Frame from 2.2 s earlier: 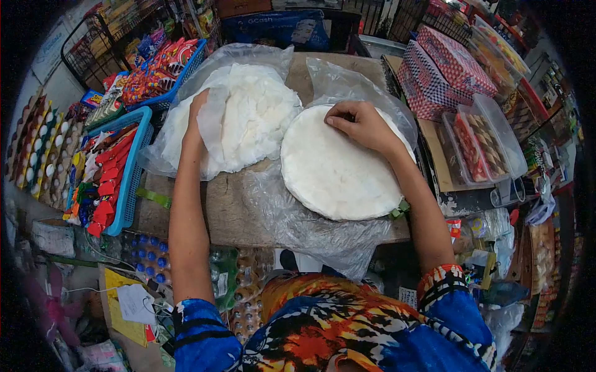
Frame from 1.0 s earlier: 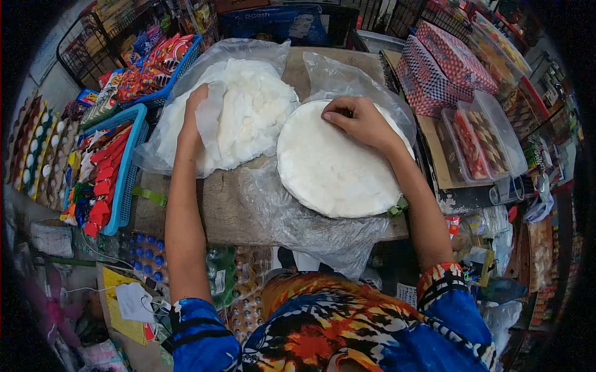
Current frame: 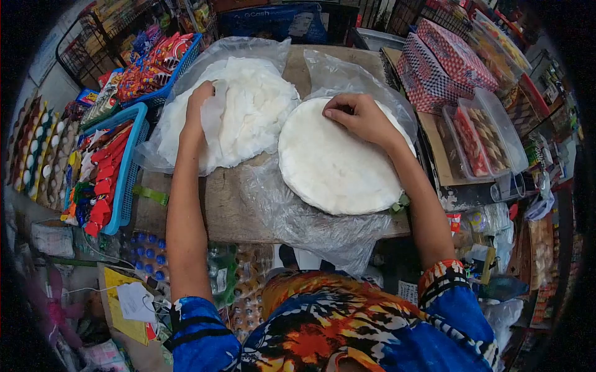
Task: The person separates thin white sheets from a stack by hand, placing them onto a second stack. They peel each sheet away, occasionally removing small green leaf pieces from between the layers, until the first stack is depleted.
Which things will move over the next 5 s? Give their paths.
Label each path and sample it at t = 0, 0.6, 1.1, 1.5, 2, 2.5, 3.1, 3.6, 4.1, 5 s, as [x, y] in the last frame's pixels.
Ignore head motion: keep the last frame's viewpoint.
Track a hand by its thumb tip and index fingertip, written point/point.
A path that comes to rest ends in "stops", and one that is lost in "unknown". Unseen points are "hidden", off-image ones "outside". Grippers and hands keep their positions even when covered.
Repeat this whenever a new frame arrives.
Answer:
left hand: [221, 85]/[213, 93] [223, 88]/[216, 88] [220, 93]/[221, 87] [219, 95]/[221, 84] [219, 95]/[221, 82] [219, 97]/[221, 82] [221, 95]/[222, 88] [219, 92]/[219, 92] [220, 93]/[221, 93] [322, 155]/[329, 146]
right hand: [330, 114]/[328, 112] [330, 114]/[329, 112] [331, 115]/[328, 112] [330, 113]/[327, 111] [330, 114]/[327, 111] [330, 114]/[327, 111] [330, 113]/[328, 110] [330, 114]/[328, 111] [330, 114]/[329, 111] [377, 137]/[368, 120]

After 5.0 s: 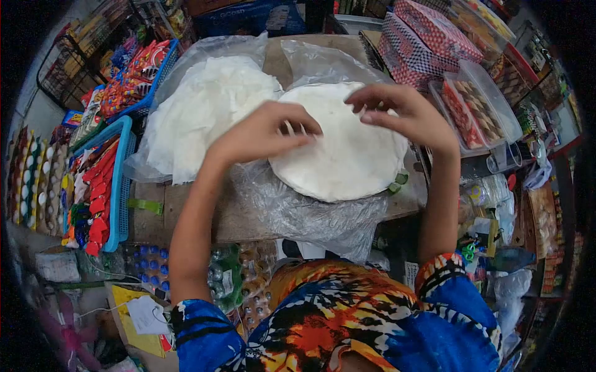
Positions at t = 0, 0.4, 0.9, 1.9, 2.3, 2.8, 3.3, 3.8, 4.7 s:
thin bundle of white round sheets: [339, 142] [339, 142] [339, 142] [344, 134] [344, 131] [323, 118] [335, 113] [310, 92] outside
left hand: [309, 143]/[316, 134] [355, 193]/[360, 182] [377, 194]/[376, 181] [378, 171]/[372, 162] [378, 176]/[373, 164] [331, 88]/[320, 87] [358, 113]/[359, 102] [335, 183]/[358, 157] [294, 127]/[295, 103]
right hand: [364, 119]/[352, 102] [396, 194]/[398, 183] [390, 197]/[396, 188] [393, 198]/[398, 192] [394, 196]/[400, 190] [389, 196]/[395, 192] [360, 119]/[368, 70] [305, 69]/[313, 64] outside

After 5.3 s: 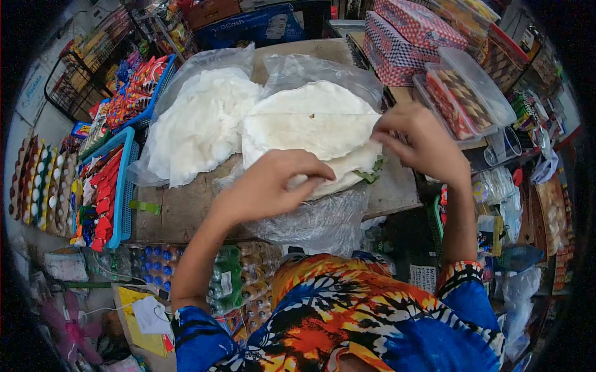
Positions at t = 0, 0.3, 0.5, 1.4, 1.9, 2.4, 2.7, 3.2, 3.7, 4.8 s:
thin bundle of white round sheets: [311, 123] [325, 136] [316, 130] [310, 129] [307, 125] [303, 131] stops
thin white round sheet: [311, 123] [325, 136] [316, 130] [311, 128] [309, 125] [312, 122] [318, 128] [308, 124] [315, 122] [324, 137]
left hand: [308, 176]/[323, 169] [310, 129]/[328, 103] [341, 161]/[337, 148] [338, 160]/[331, 156] [339, 170]/[330, 167] [325, 143]/[317, 142] [310, 128]/[305, 117] [345, 167]/[340, 156] [313, 145]/[305, 140] [300, 141]/[279, 142]
right hand: [380, 138]/[379, 127] [380, 124]/[371, 101] [385, 153]/[379, 140] [362, 163]/[368, 167] [357, 163]/[363, 166] [354, 160]/[360, 168] [363, 165]/[370, 173] [349, 168]/[362, 173] [363, 163]/[373, 171] [373, 144]/[375, 142]

